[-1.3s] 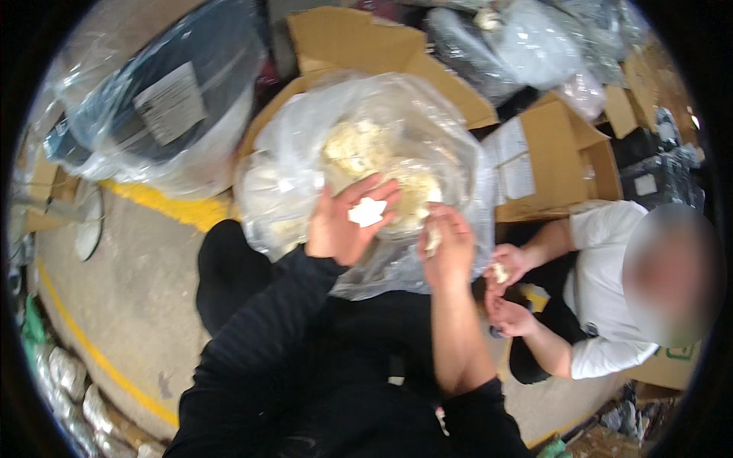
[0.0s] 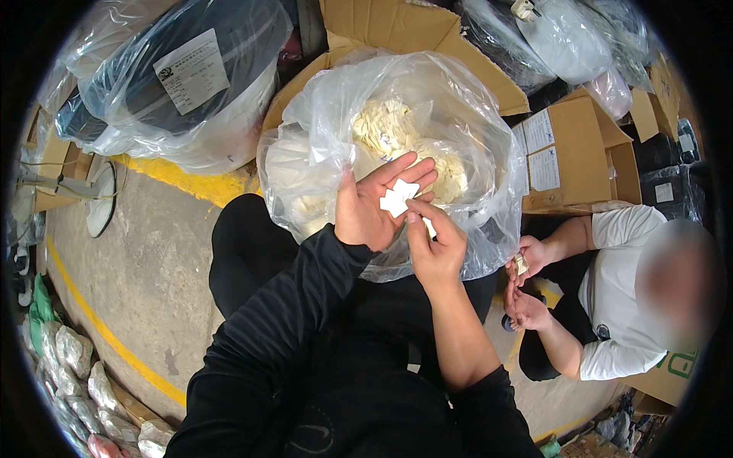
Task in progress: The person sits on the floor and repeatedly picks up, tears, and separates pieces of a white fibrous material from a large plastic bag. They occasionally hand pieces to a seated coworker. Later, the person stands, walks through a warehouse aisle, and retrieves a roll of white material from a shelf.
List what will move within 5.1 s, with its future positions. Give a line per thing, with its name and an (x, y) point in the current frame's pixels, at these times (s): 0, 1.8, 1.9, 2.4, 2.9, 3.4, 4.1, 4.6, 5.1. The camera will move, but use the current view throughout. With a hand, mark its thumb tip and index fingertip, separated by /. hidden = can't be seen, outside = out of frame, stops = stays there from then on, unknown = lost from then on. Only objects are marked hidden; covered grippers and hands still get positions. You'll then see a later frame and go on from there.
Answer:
bunch of small white pieces: (399, 198) (449, 226) (449, 226) (448, 231) (442, 238) (440, 237) (390, 176) (402, 174) (383, 183)
left hand: (335, 158)/(415, 155) (409, 197)/(412, 189) (407, 196)/(411, 187) (429, 225)/(430, 215) (437, 248)/(434, 227) (436, 244)/(435, 228) (384, 166)/(394, 172) (393, 166)/(401, 167) (374, 161)/(392, 170)
right hand: (414, 216)/(413, 203) (474, 195)/(443, 193) (473, 194)/(443, 192) (466, 191)/(432, 199) (466, 189)/(420, 202) (467, 189)/(419, 202) (437, 182)/(440, 178) (430, 193)/(436, 188) (463, 191)/(456, 193)

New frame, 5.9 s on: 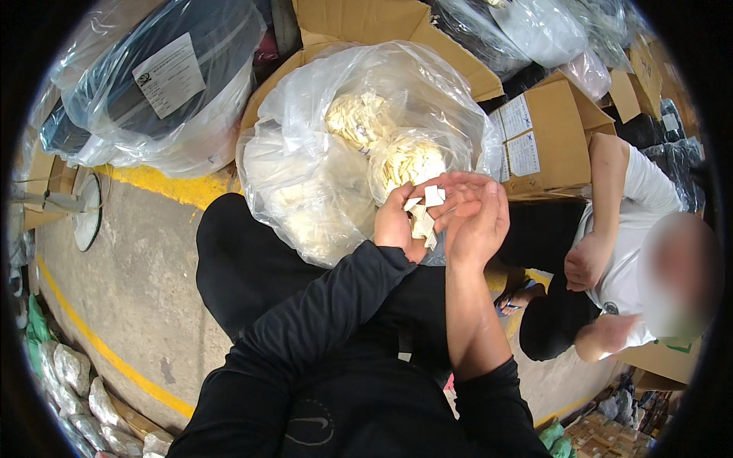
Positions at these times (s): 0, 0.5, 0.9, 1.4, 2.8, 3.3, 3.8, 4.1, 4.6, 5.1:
bunch of small white pieces: (423, 218) (418, 221) (402, 208) (376, 218) (388, 203) (389, 211) (382, 208) (384, 212) (387, 216) (453, 225)
left hand: (406, 184)/(437, 179) (402, 193)/(434, 186) (382, 178)/(418, 167) (357, 185)/(399, 175) (363, 168)/(409, 157) (370, 179)/(413, 172) (362, 171)/(409, 163) (364, 173)/(414, 168) (366, 175)/(416, 171) (416, 155)/(426, 160)
right hand: (491, 184)/(467, 179) (433, 251)/(443, 239) (426, 243)/(431, 230) (409, 211)/(413, 194) (401, 217)/(409, 206) (414, 207)/(418, 197) (451, 191)/(449, 200) (397, 210)/(412, 190) (403, 213)/(415, 200) (480, 193)/(460, 202)

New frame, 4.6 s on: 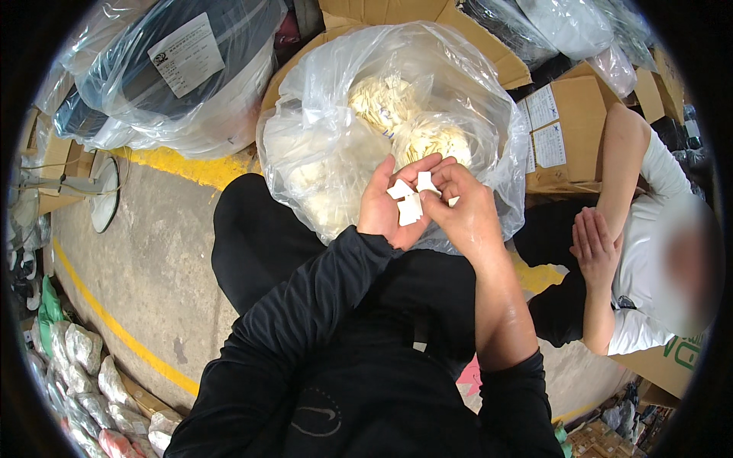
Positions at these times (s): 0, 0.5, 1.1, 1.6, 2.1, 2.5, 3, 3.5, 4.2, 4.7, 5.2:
bunch of small white pieces: (410, 200) (477, 213) (551, 246) (598, 272) hidden hidden hidden hidden hidden hidden hidden
single small white piece: hidden hidden hidden hidden (438, 203) (464, 207) (497, 214) (596, 336) hidden hidden hidden
left hand: (390, 157)/(441, 156) (442, 138)/(452, 144) (574, 266)/(579, 254) (556, 166)/(570, 182) (465, 121)/(463, 128) (405, 201)/(422, 191) (471, 214)/(483, 199) (479, 223)/(493, 207) (414, 135)/(416, 125) (396, 166)/(401, 142) (401, 165)/(408, 134)
right hand: (427, 198)/(439, 185) (506, 181)/(485, 189) (560, 228)/(556, 227) (618, 251)/(609, 258) (600, 232)/(593, 243) (612, 248)/(609, 246) (606, 267)/(605, 253) (598, 342)/(603, 338) (609, 327)/(609, 321) (429, 144)/(426, 138) (424, 150)/(425, 145)

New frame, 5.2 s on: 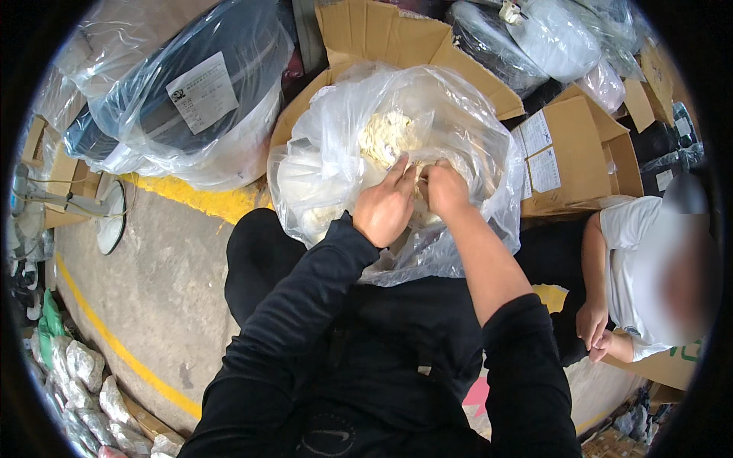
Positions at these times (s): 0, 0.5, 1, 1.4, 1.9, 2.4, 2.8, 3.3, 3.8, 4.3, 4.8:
bunch of small white pieces: hidden (438, 180) (437, 179) (442, 191) (442, 225) (442, 220) (455, 218) (454, 212) (446, 217) (429, 206) (437, 224)
left hand: (405, 199)/(411, 169) (405, 185)/(413, 165) (402, 176)/(415, 157) (424, 184)/(424, 174) (439, 211)/(436, 211) (428, 204)/(431, 198) (418, 198)/(427, 184) (428, 201)/(434, 193) (438, 212)/(434, 216) (425, 202)/(428, 200) (420, 206)/(432, 208)
right hand: (426, 183)/(426, 178) (434, 187)/(437, 179) (436, 186)/(437, 183) (447, 185)/(444, 183) (446, 215)/(438, 211) (459, 211)/(441, 207) (461, 210)/(454, 200) (460, 209)/(457, 207) (459, 209)/(452, 205) (489, 201)/(460, 197) (468, 204)/(451, 189)

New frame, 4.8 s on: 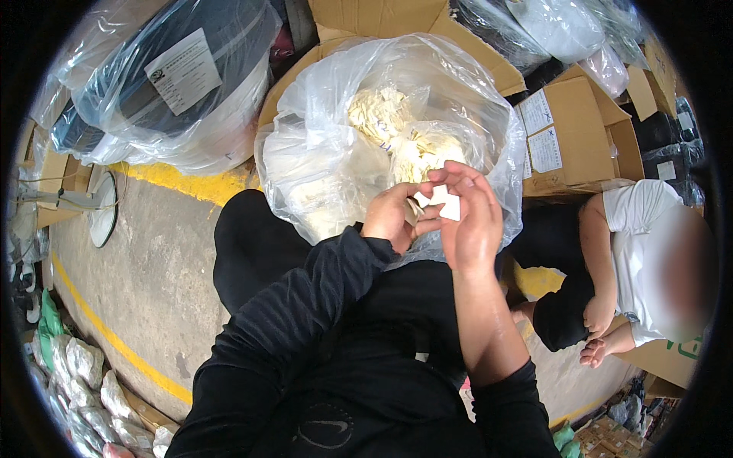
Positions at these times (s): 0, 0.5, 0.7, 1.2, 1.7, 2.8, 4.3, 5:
bunch of small white pieces: (433, 203) (366, 163) (371, 164) (387, 169) (411, 170) (387, 159) (509, 230) (590, 270)
left hand: (415, 183)/(428, 185) (356, 143)/(375, 147) (357, 139)/(375, 144) (390, 154)/(395, 156) (409, 160)/(409, 160) (385, 145)/(384, 149) (498, 193)/(518, 207) (594, 284)/(590, 273)
right hand: (467, 181)/(448, 166) (446, 156)/(443, 151) (424, 173)/(431, 172) (440, 162)/(441, 171) (441, 156)/(439, 159) (424, 170)/(427, 162) (534, 226)/(529, 223) (622, 328)/(619, 318)

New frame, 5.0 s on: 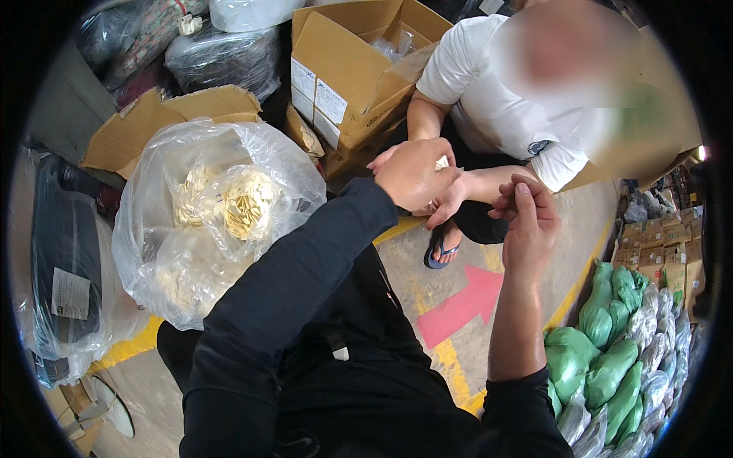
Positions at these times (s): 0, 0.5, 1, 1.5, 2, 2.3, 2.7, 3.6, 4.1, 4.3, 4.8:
small clear bag of cream pieces: (249, 203) (249, 203) (249, 203) (249, 203) (249, 203) (249, 203) (248, 210) (253, 210) (261, 199) (252, 188) (260, 204)
large clear plastic bag: (215, 221) (215, 221) (215, 221) (215, 221) (215, 221) (215, 221) (215, 221) (235, 221) (226, 216) stops
left hand: (455, 172)/(446, 165) (461, 185)/(459, 174) (451, 188)/(463, 176) (350, 196)/(370, 184) (321, 304)/(322, 305) (279, 354)/(272, 349) (219, 209)/(205, 200) (197, 205)/(207, 203) (206, 183)/(218, 188) (259, 194)/(252, 201) (239, 193)/(225, 188)
right hand: (524, 184)/(513, 177) (521, 197)/(512, 191) (522, 199)/(513, 190) (442, 245)/(437, 242) (301, 250)/(327, 257) (337, 218)/(345, 217) (274, 217)/(273, 209) (301, 177)/(306, 172) (274, 177)/(273, 162) (275, 155)/(265, 163) (262, 193)/(272, 171)

